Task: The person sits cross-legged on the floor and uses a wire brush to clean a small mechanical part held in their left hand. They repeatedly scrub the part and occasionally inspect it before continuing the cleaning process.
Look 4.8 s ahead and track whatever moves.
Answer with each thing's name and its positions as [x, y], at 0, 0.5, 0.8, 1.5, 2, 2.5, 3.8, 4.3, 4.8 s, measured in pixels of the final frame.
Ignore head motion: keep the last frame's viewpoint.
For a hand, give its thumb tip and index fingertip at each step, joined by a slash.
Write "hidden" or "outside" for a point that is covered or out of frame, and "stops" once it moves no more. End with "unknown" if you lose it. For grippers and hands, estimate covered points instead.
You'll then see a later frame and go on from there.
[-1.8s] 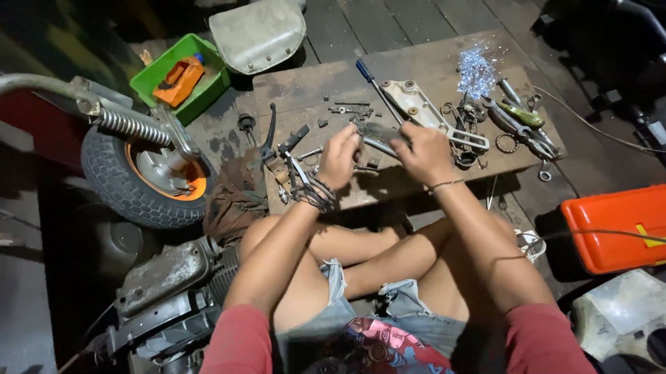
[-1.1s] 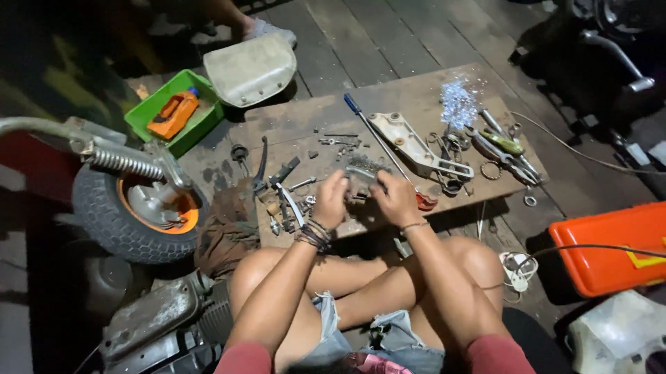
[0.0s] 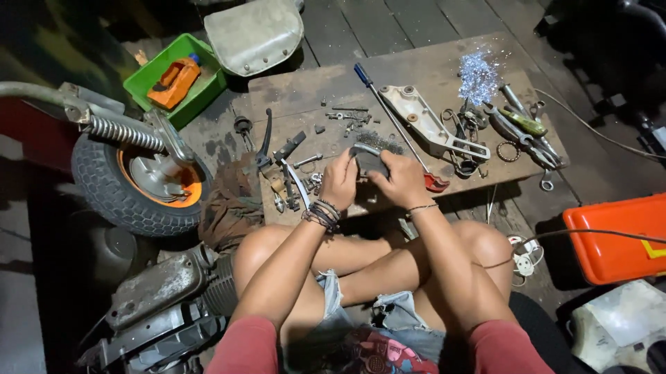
left hand: [352, 160]/[364, 157] [353, 154]/[355, 148] [356, 157]/[361, 164] [354, 164]/[359, 159] [347, 159]/[354, 170] [356, 162]/[365, 168] [349, 157]/[357, 169] [353, 159]/[358, 173] [358, 162]/[373, 155]
right hand: [367, 177]/[385, 169] [374, 172]/[391, 169] [379, 170]/[392, 171] [371, 182]/[385, 173] [378, 173]/[392, 173] [367, 178]/[380, 175] [377, 169]/[392, 167] [376, 175]/[391, 171] [371, 182]/[386, 175]

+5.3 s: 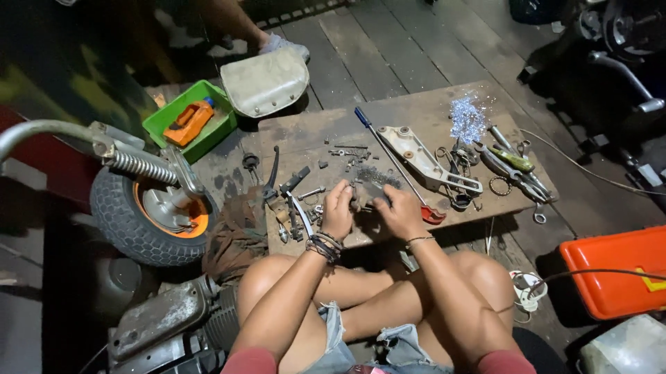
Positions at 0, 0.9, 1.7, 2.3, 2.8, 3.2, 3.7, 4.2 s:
dark folded sandpaper: [374, 192] [370, 198] [389, 193] [392, 178] [379, 184] [375, 183] [385, 180] [374, 185]
right hand: [373, 202]/[385, 202] [366, 214]/[384, 206] [403, 194]/[393, 207] [401, 178]/[400, 202] [386, 184]/[386, 199] [384, 183]/[389, 195] [389, 182]/[395, 193] [371, 193]/[387, 196]

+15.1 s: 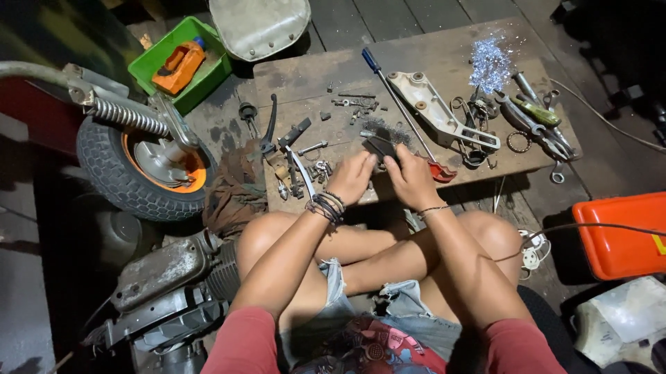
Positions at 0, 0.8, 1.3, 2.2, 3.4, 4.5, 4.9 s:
right hand: [387, 162]/[395, 164] [388, 162]/[397, 167] [389, 160]/[397, 166] [385, 162]/[389, 158] [385, 163]/[392, 163] [388, 167]/[383, 155] [387, 167]/[385, 158]

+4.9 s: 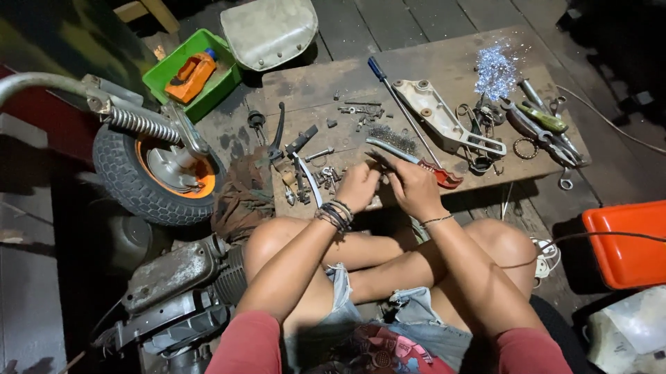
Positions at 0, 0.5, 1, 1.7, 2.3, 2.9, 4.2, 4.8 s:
dark folded sandpaper: [381, 160] [382, 158] [385, 156] [379, 160] [375, 157] [406, 142] [398, 154] [419, 145]
small metal bolt: [375, 165] [371, 155] [367, 154] [371, 164] [357, 149] [347, 143] [355, 173] [346, 171]
left hand: [376, 173]/[376, 183] [372, 164]/[375, 173] [365, 162]/[371, 169] [371, 171]/[372, 180] [355, 154]/[360, 168] [351, 148]/[345, 150] [356, 178]/[347, 188] [347, 174]/[340, 183]
right hand: [392, 175]/[389, 166] [393, 174]/[391, 164] [395, 171]/[392, 164] [387, 175]/[386, 166] [386, 177]/[384, 164] [413, 161]/[415, 161] [410, 175]/[412, 169] [427, 165]/[431, 159]

